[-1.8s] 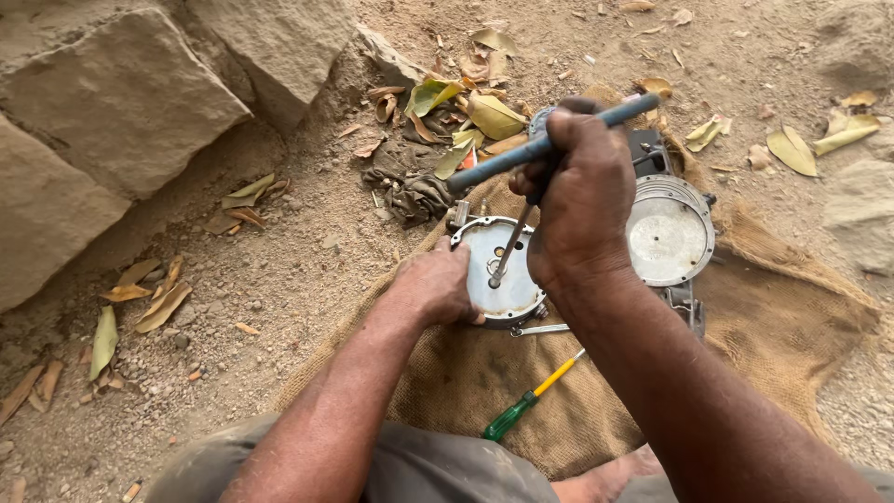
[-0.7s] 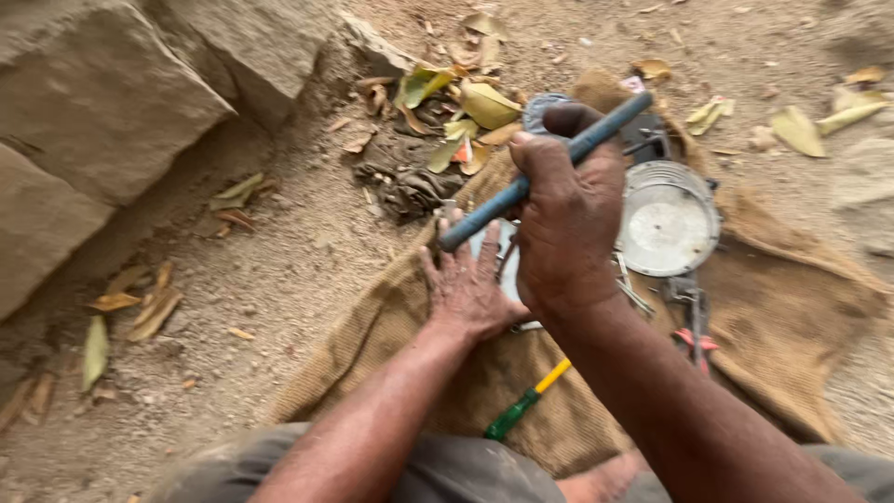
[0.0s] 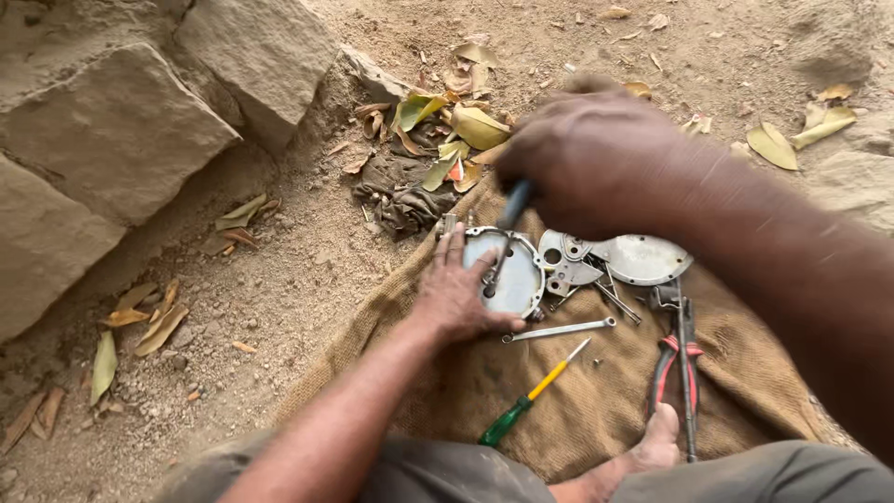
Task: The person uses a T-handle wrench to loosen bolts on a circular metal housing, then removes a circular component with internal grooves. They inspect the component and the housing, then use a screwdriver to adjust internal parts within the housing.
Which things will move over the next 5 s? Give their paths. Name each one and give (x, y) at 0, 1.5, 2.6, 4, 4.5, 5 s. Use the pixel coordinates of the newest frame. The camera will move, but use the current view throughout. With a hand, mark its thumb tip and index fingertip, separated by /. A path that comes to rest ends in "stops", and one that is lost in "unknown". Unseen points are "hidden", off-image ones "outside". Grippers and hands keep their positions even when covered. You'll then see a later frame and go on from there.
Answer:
blue T-handle socket wrench: (514, 210) (568, 169) (509, 176) (488, 208) (530, 173) (497, 151)
left hand: (520, 333)/(494, 248) (515, 344)/(460, 242) (522, 335)/(462, 238) (509, 247)/(506, 246) (529, 201)/(521, 199) (506, 198)/(517, 192)
right hand: (528, 193)/(515, 187) (583, 108)/(565, 96) (489, 134)/(504, 120) (438, 199)/(430, 149) (540, 194)/(535, 163) (593, 269)/(586, 259)

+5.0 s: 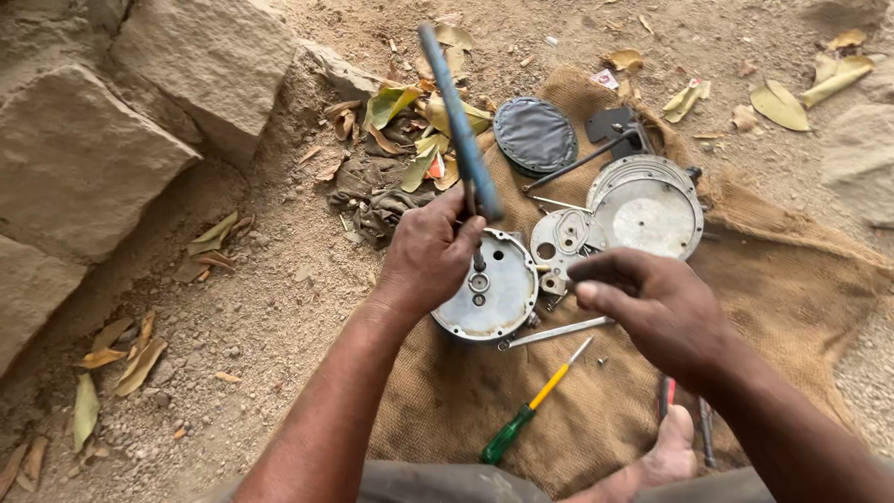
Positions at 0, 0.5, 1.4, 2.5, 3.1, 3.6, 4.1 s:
blue T-handle socket wrench: (467, 168) (451, 180) (416, 199) (455, 166) (454, 169) (436, 199) (461, 186)
left hand: (480, 218)/(492, 210) (495, 209)/(466, 210) (489, 209)/(472, 213) (471, 210)/(475, 202) (476, 216)/(479, 204) (495, 218)/(461, 233) (493, 224)/(472, 229)
right hand: (579, 289)/(572, 275) (546, 304)/(541, 286) (546, 305)/(542, 287) (544, 309)/(538, 292) (537, 311)/(533, 293) stops

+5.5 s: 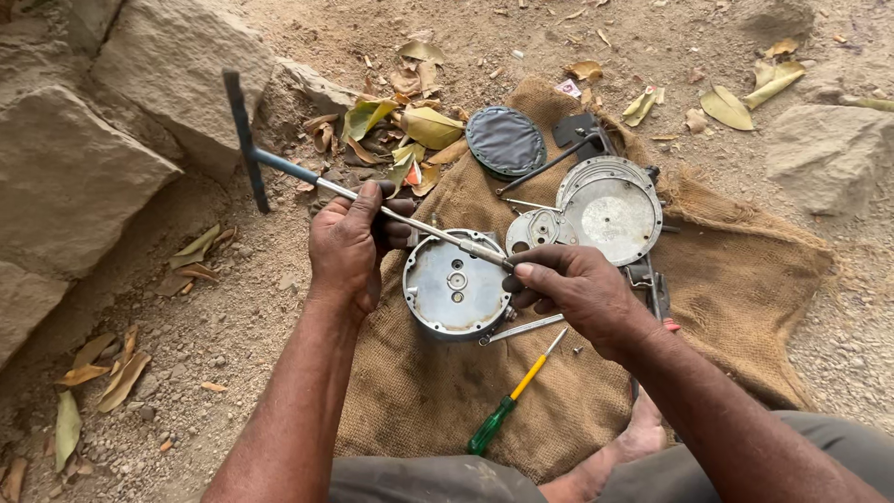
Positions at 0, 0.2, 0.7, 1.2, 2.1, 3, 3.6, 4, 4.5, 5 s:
blue T-handle socket wrench: (342, 191) (357, 193) (413, 188) (450, 228) (457, 236) (404, 237) (444, 212) (424, 202) (404, 232) (446, 209)
left hand: (368, 184)/(388, 191) (378, 185)/(398, 195) (446, 221)/(447, 227) (476, 257)/(473, 255) (498, 268)/(452, 277) (487, 255)/(461, 253) (481, 258)/(442, 263) (465, 249)/(461, 233) (482, 253)/(432, 264) (463, 249)/(466, 241)
right hand: (528, 270)/(513, 269) (521, 277)/(514, 288) (535, 293)/(542, 281) (519, 303)/(524, 287) (505, 318)/(507, 301) (503, 318)/(505, 302) (501, 321)/(502, 305) stops

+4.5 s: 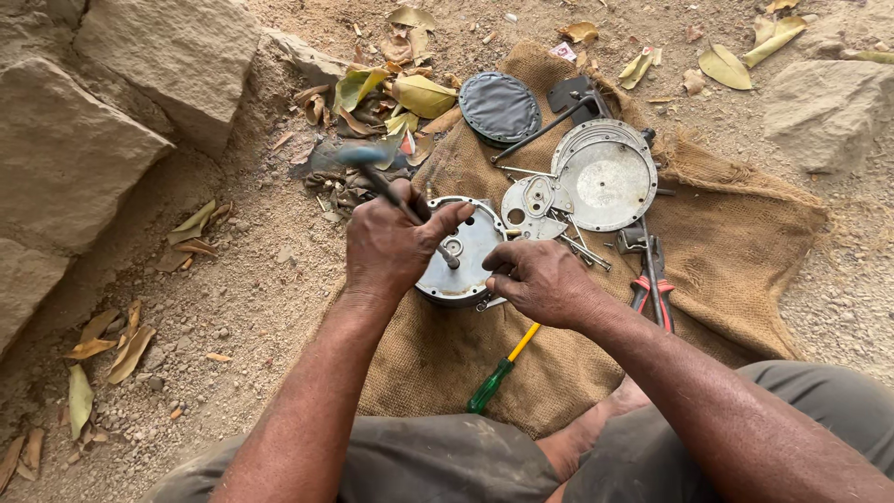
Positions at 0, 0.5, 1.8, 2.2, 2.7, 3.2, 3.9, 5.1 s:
blue T-handle socket wrench: (391, 193) (432, 169) (346, 183) (352, 185) (419, 186) (581, 242) (615, 228) (667, 241)
round grooved metal cover: (454, 250) (454, 250) (454, 250) (454, 250) (454, 250) (459, 244) (421, 212) (405, 285)
left hand: (469, 212)/(421, 225) (450, 208)/(454, 200) (353, 145)/(384, 180) (359, 149)/(389, 180) (476, 201)/(466, 211) (518, 303)/(455, 201) (429, 231)/(392, 182) (376, 262)/(384, 272)
right hand: (491, 283)/(492, 269) (490, 285)/(491, 271) (516, 269)/(516, 262) (522, 271)/(517, 257) (476, 273)/(474, 281) (591, 303)/(578, 289) (609, 288)/(604, 270) (630, 271)/(636, 264)

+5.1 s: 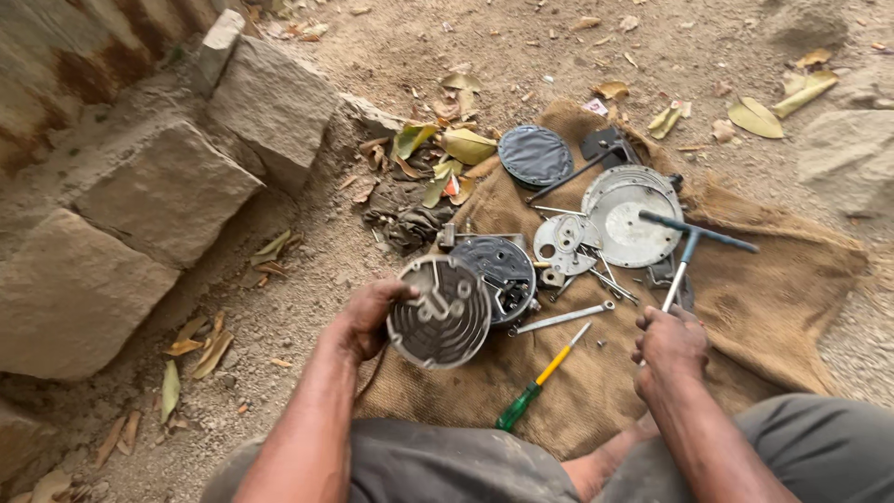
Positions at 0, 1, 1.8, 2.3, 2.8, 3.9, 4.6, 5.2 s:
blue T-handle socket wrench: (677, 282) (640, 281) (604, 282) stops
round grooved metal cover: (439, 312) (596, 318) (591, 333) (591, 333) (591, 333) (591, 333) (597, 337) (582, 310)
black round rubber gasket: (492, 275) (492, 275) (492, 275) (478, 284) (446, 237) (635, 188) stops
left hand: (414, 290)/(421, 299) (452, 259)/(447, 264) (463, 299)/(433, 269) (461, 297)/(435, 269) (407, 245)/(416, 262) (432, 245)/(434, 245) (459, 309)/(452, 305) (462, 292)/(459, 293)
right hand: (649, 312)/(656, 306) (655, 293)/(643, 297) (593, 307)/(603, 296) (511, 307)/(522, 290) (486, 233)/(487, 224) (617, 276)/(626, 258) (610, 321)/(628, 298) (599, 273)/(596, 277)

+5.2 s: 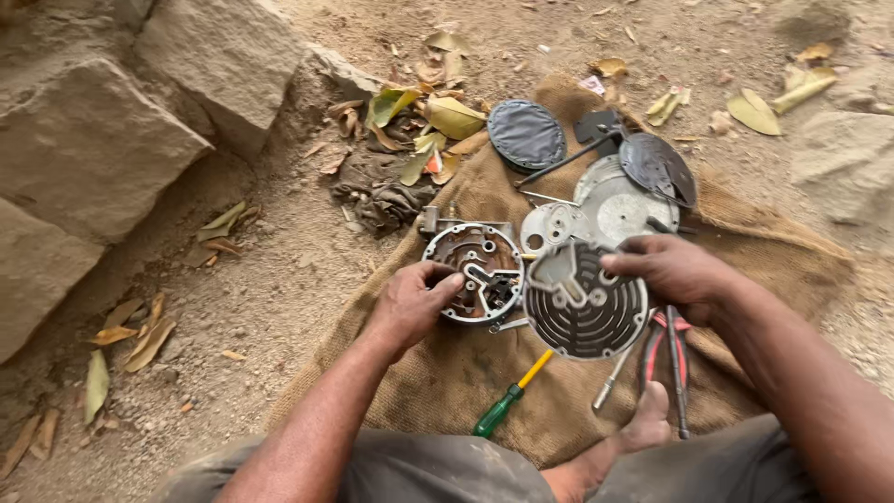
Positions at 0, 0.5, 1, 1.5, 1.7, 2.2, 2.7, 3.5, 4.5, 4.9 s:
round grooved metal cover: (585, 300) (492, 278) (494, 270) (515, 260) (511, 265) (509, 266) (565, 334) (584, 268) (520, 309) (487, 269)
left hand: (456, 281)/(451, 279) (437, 254)/(453, 260) (440, 245)/(461, 244) (469, 271)/(471, 238) (474, 272)/(478, 243) (478, 284)/(478, 241) (472, 292)/(472, 268) (487, 285)/(480, 262) (463, 263)/(489, 278) (417, 245)/(448, 250)
right hand: (606, 262)/(600, 264) (541, 274)/(528, 271) (554, 264)/(543, 257) (569, 277)/(548, 246) (564, 287)/(545, 257) (556, 256)/(574, 256) (552, 286)/(579, 242) (658, 223)/(578, 228) (577, 236)/(532, 251) (567, 248)/(547, 252)

